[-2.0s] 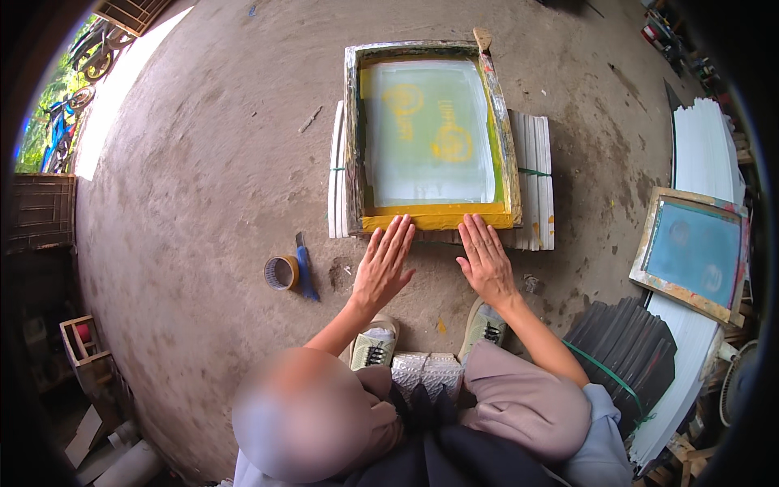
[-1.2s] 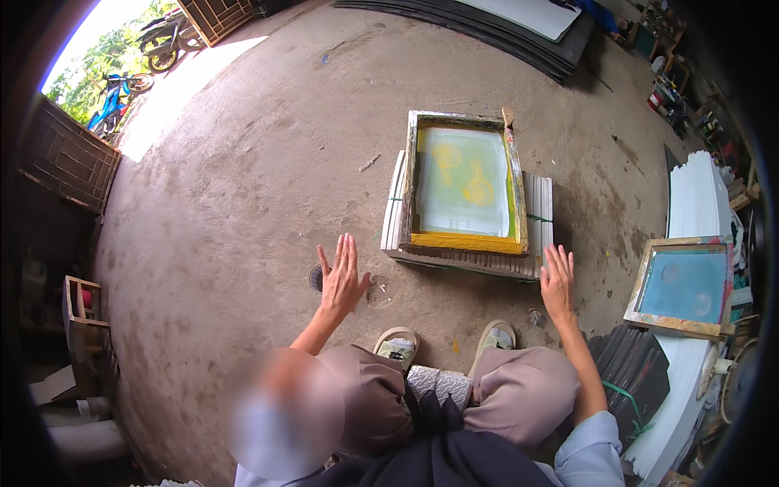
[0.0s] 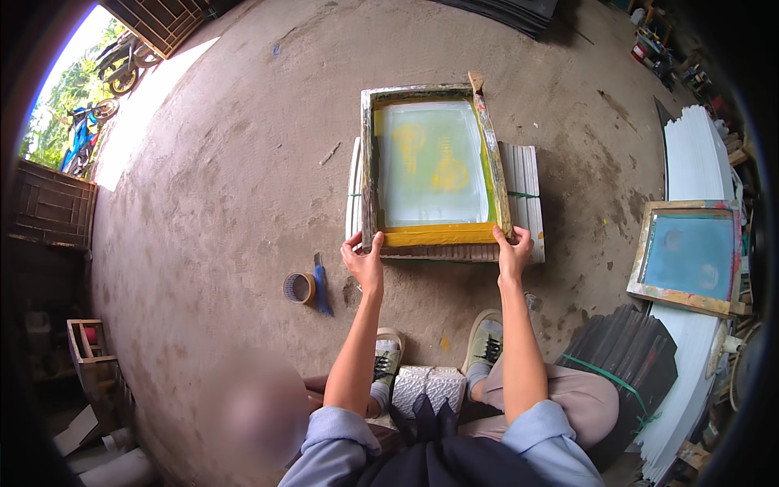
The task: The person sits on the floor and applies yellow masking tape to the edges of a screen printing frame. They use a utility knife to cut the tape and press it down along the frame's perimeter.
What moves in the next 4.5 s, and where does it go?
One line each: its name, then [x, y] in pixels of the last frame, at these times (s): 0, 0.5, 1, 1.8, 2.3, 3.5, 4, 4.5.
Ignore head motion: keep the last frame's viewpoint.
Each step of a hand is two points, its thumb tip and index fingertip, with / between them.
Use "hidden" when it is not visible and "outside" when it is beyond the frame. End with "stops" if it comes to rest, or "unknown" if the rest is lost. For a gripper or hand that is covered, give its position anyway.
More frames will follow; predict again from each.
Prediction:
roll of yellow tape: [299, 289] [299, 289] [299, 289] [291, 285] [375, 337] [398, 335] [407, 312] [370, 299]
left hand: [381, 233]/[361, 234] [355, 240]/[343, 230] [273, 304]/[264, 293] [262, 296]/[274, 286] [312, 359]/[342, 335] [395, 335]/[391, 313] [407, 347]/[397, 313] [392, 331]/[359, 304]
right hand: [495, 228]/[514, 229] [501, 216]/[510, 210] [343, 264]/[334, 265] [296, 319]/[288, 255] [405, 361]/[394, 320] [422, 359]/[425, 299] [428, 290]/[434, 280] [420, 288]/[431, 283]

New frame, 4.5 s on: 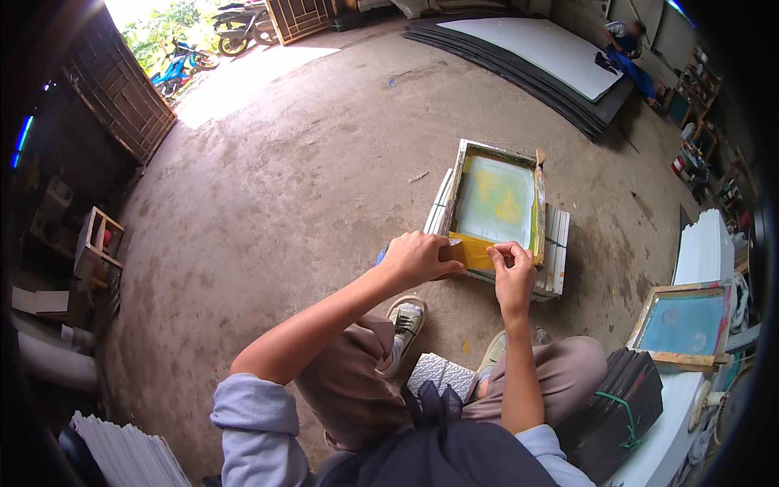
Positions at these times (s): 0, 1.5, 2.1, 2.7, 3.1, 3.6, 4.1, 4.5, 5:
roll of yellow tape: [448, 254] [384, 249] [386, 239] [387, 235] [392, 237] [395, 243] [408, 239] stops
left hand: [463, 271]/[440, 254] [408, 243]/[388, 240] [414, 235]/[391, 232] [415, 231]/[393, 227] [418, 231]/[396, 227] [420, 235]/[397, 234] [424, 230]/[406, 231] stops
right hand: [488, 249]/[494, 251] [538, 273]/[552, 271] [538, 273]/[551, 277] [538, 272]/[552, 275] [539, 271]/[552, 276] [543, 275]/[554, 281] [549, 279]/[558, 285] stops

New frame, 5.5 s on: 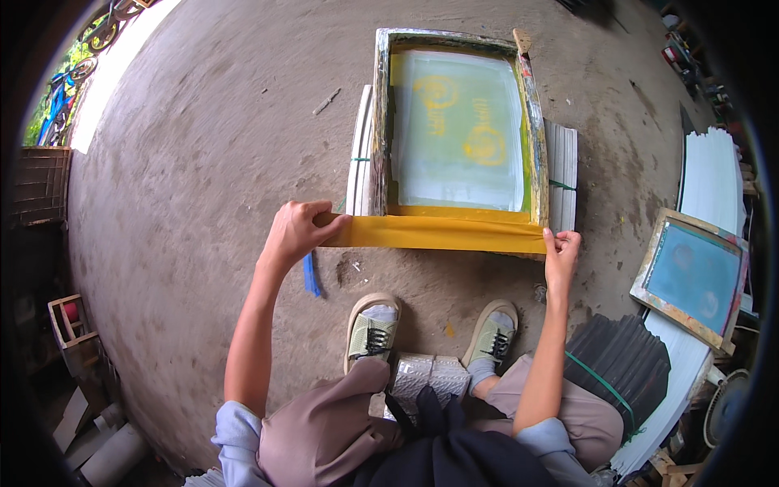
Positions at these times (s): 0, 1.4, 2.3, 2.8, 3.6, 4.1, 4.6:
roll of yellow tape: [324, 228] [308, 230] [316, 226] [318, 225] stops
left hand: [345, 216]/[320, 226] [330, 221]/[299, 227] [337, 218]/[307, 224] [340, 215]/[311, 222] stops
right hand: [546, 229]/[558, 236] [540, 231]/[551, 235] [532, 242]/[545, 236] [531, 242]/[544, 237] [531, 242]/[544, 236] [536, 261]/[556, 231] [432, 255]/[427, 208]

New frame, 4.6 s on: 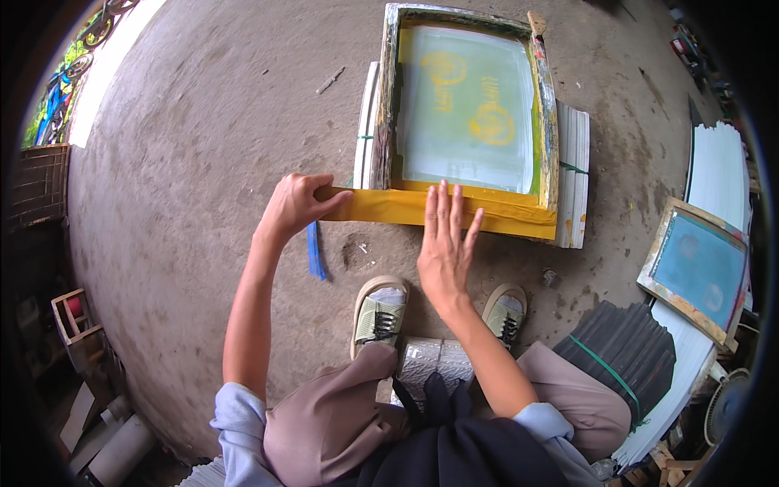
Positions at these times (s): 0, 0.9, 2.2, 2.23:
left hand: [347, 193]/[318, 200] [351, 190]/[324, 195] [283, 223]/[267, 221] [281, 238]/[267, 237]
right hand: [443, 236]/[438, 187] [406, 231]/[391, 184] [421, 240]/[391, 206] [411, 247]/[379, 218]

